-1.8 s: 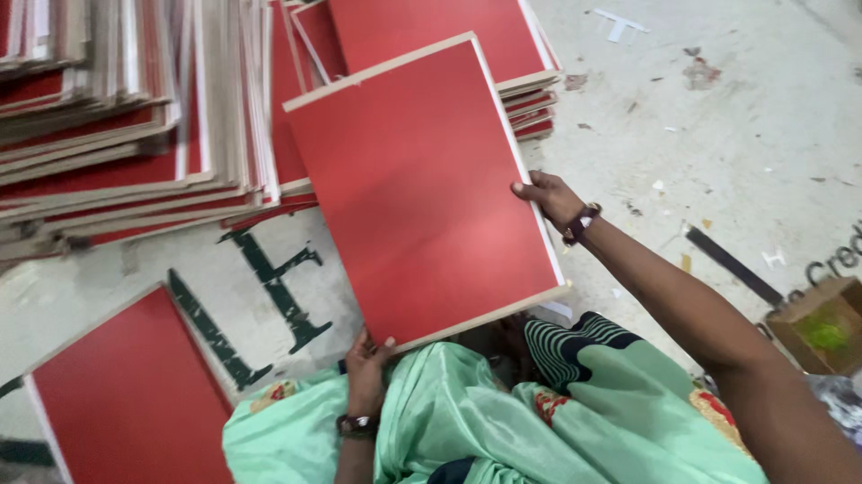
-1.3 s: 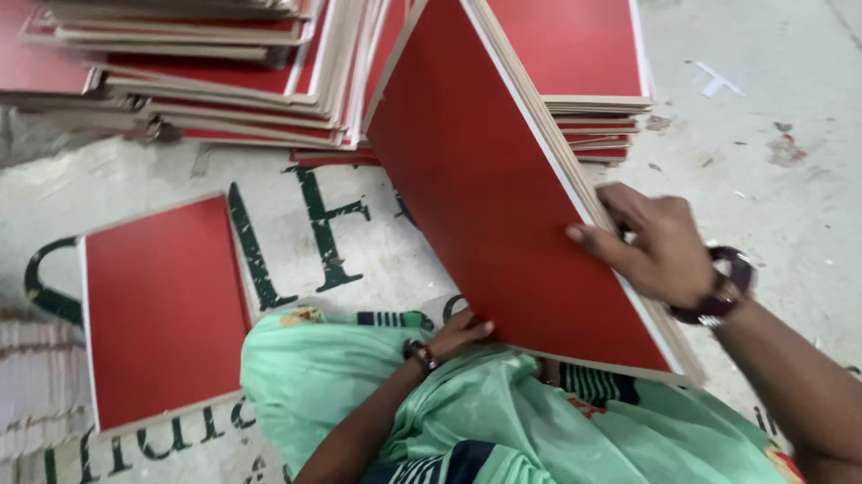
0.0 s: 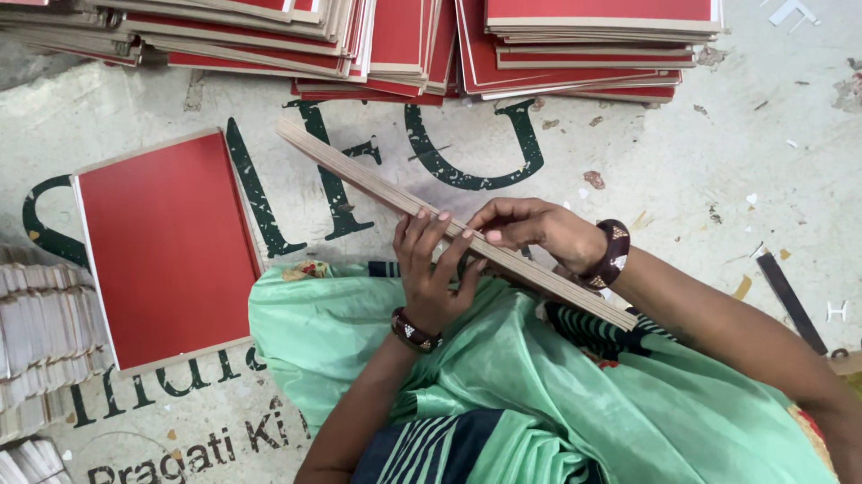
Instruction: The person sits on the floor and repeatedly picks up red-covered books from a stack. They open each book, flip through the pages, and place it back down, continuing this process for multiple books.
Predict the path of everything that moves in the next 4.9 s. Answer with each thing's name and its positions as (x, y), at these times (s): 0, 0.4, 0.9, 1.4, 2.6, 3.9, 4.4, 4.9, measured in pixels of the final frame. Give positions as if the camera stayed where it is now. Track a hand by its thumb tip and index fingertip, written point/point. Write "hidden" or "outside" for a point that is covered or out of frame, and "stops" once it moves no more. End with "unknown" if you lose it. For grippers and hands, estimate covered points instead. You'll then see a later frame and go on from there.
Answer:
bunch of red book covers: (455, 231) (449, 254) (440, 253) (459, 220) (460, 214) (457, 201) (464, 202) (467, 199)
left hand: (479, 258)/(468, 232) (468, 275)/(459, 256) (466, 284)/(459, 266) (457, 290)/(453, 275) (462, 282)/(451, 267) (483, 246)/(472, 223) (488, 240)/(479, 215) (480, 257)/(468, 237)
right hand: (492, 236)/(474, 233) (495, 249)/(484, 249) (475, 266)/(469, 260) (555, 150)/(539, 154) (549, 152)/(540, 161) (501, 212)/(479, 175) (496, 221)/(476, 186) (524, 179)/(504, 162)

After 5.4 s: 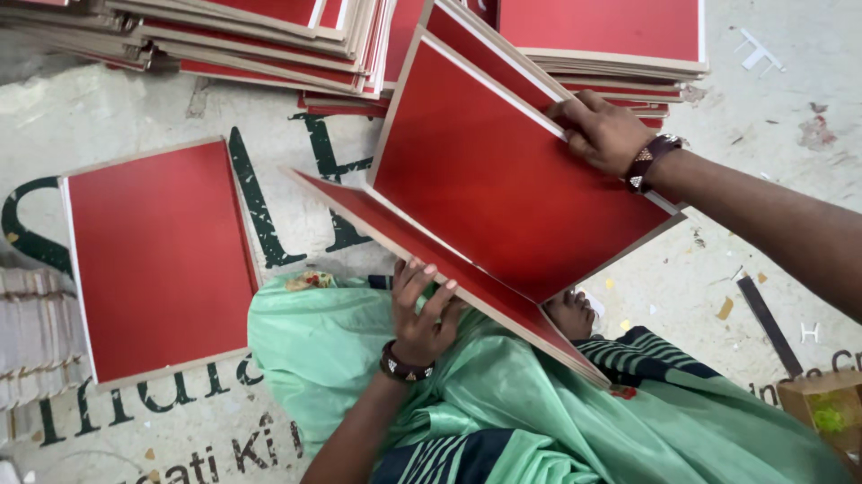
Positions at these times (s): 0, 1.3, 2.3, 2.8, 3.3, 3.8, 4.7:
left hand: (463, 297)/(452, 284) (487, 261)/(478, 240) (495, 246)/(492, 221) (495, 248)/(493, 223) (492, 250)/(489, 222) (420, 306)/(414, 300) (484, 238)/(489, 217)
right hand: (569, 136)/(551, 111) (522, 204)/(500, 179) (509, 228)/(494, 198) (505, 230)/(483, 203) (508, 234)/(483, 208) (572, 158)/(571, 144) (505, 231)/(491, 192)

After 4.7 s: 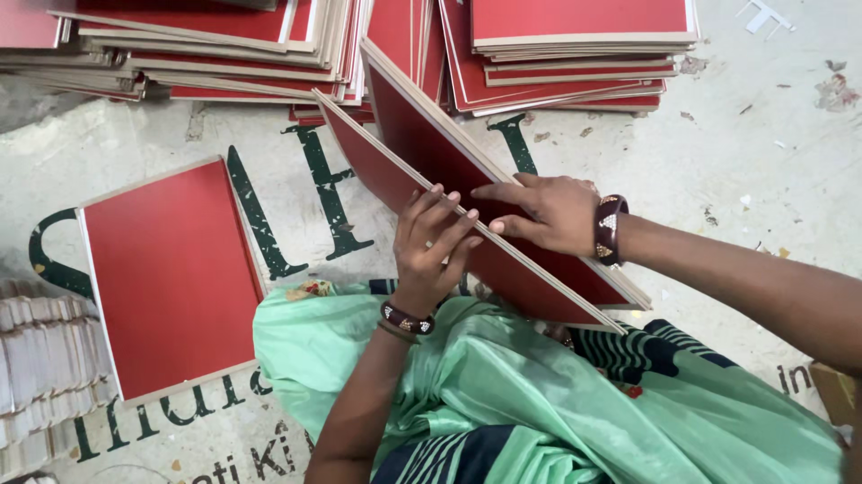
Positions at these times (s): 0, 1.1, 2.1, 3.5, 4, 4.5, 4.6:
bunch of red book covers: (478, 204) (476, 218) (476, 206) (512, 200) (443, 132) (168, 247) (182, 240)
left hand: (474, 235)/(475, 214) (413, 292)/(418, 271) (477, 215)/(445, 171) (362, 241)/(335, 215) (300, 284)/(298, 270) (228, 379)/(229, 356) (207, 368)/(213, 348)
right hand: (494, 226)/(479, 188) (562, 166)/(536, 122) (507, 252)/(499, 166) (598, 200)/(613, 159) unknown

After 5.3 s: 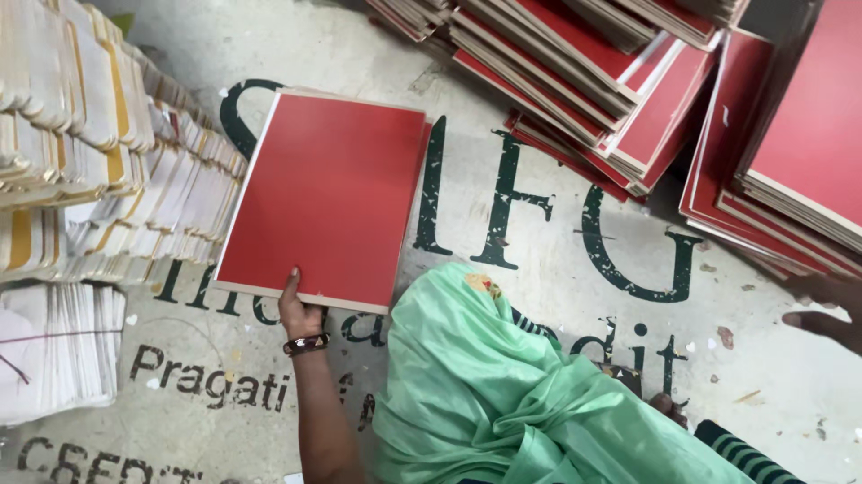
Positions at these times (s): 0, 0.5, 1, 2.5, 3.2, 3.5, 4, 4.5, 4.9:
bunch of red book covers: (815, 128) (815, 128) (805, 174) (717, 306) (686, 305) (665, 306) (662, 313) (674, 281) (666, 290)
left hand: (291, 260)/(293, 250) (255, 248)/(246, 240) (689, 180)/(675, 146) (611, 361)/(605, 361) (684, 332)/(702, 304) (666, 333)/(686, 313) (660, 342)/(679, 326) (641, 347)/(657, 334) (640, 338)/(664, 329)
right hand: (774, 340)/(777, 307) outside outside (791, 390)/(803, 367) (706, 350)/(687, 315) (703, 329)/(665, 313) (698, 336)/(672, 308) (771, 250)/(764, 237) (726, 292)/(706, 262)

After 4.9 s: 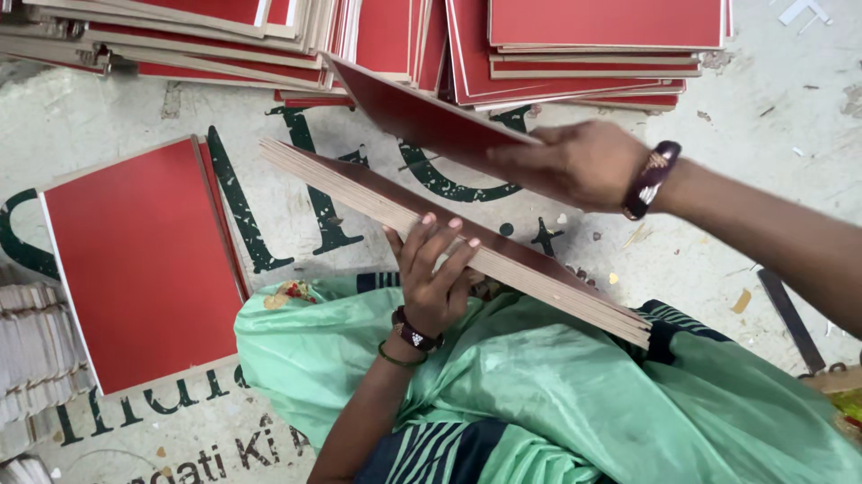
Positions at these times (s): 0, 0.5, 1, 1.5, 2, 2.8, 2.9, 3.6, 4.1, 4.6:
bunch of red book covers: (465, 202) (469, 195) (476, 193) (468, 197) (460, 206) (470, 192) (467, 193) (467, 190) (480, 186) (479, 190)
left hand: (466, 260)/(478, 242) (488, 233)/(492, 209) (497, 258)/(483, 207) (510, 264)/(487, 203) (497, 266)/(477, 204) (490, 268)/(469, 221) (497, 270)/(471, 224) (502, 259)/(471, 222) (497, 246)/(473, 215) (494, 250)/(471, 217)
right hand: (528, 169)/(501, 147) (517, 195)/(498, 181) (527, 170)/(515, 170) (517, 186)/(504, 180) (501, 203)/(486, 198) (523, 165)/(503, 147) (533, 159)/(511, 131) (525, 164)/(494, 123) (516, 200)/(496, 174) (513, 212)/(488, 176)

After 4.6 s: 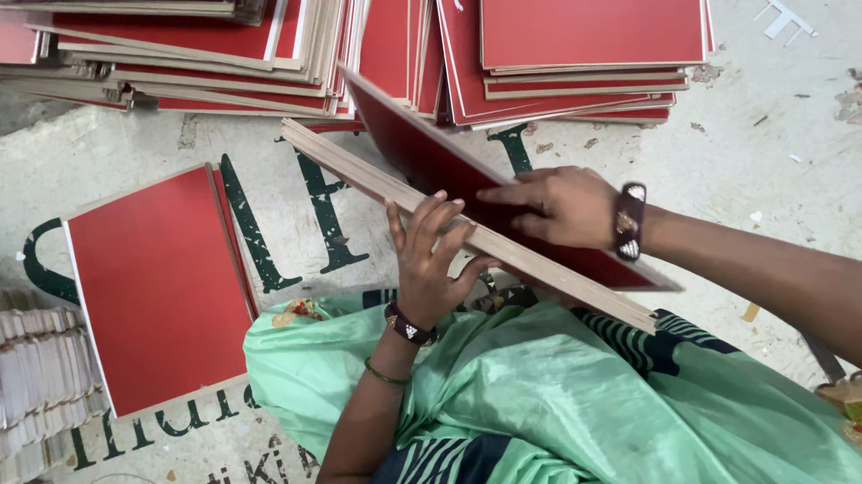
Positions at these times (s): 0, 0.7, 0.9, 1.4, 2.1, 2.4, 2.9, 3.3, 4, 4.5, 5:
bunch of red book covers: (478, 204) (481, 195) (481, 200) (471, 226) (475, 192) (477, 193) (473, 218) (469, 217) (471, 200) (472, 197) (479, 191)
left hand: (494, 262)/(471, 229) (502, 254)/(479, 218) (496, 262)/(473, 227) (441, 313)/(432, 306) (502, 251)/(477, 220) (502, 250)/(477, 219) (455, 302)/(442, 289) (459, 297)/(446, 288) (496, 258)/(472, 227) (501, 253)/(476, 220) (504, 247)/(483, 211)
right hand: (512, 224)/(486, 190) (506, 229)/(487, 196) (517, 209)/(498, 189) (535, 181)/(525, 139) (502, 225)/(486, 172) (501, 222)/(481, 178) (529, 173)/(508, 120) (537, 182)/(497, 129) (499, 229)/(474, 190) (504, 228)/(476, 189) (508, 221)/(482, 182)

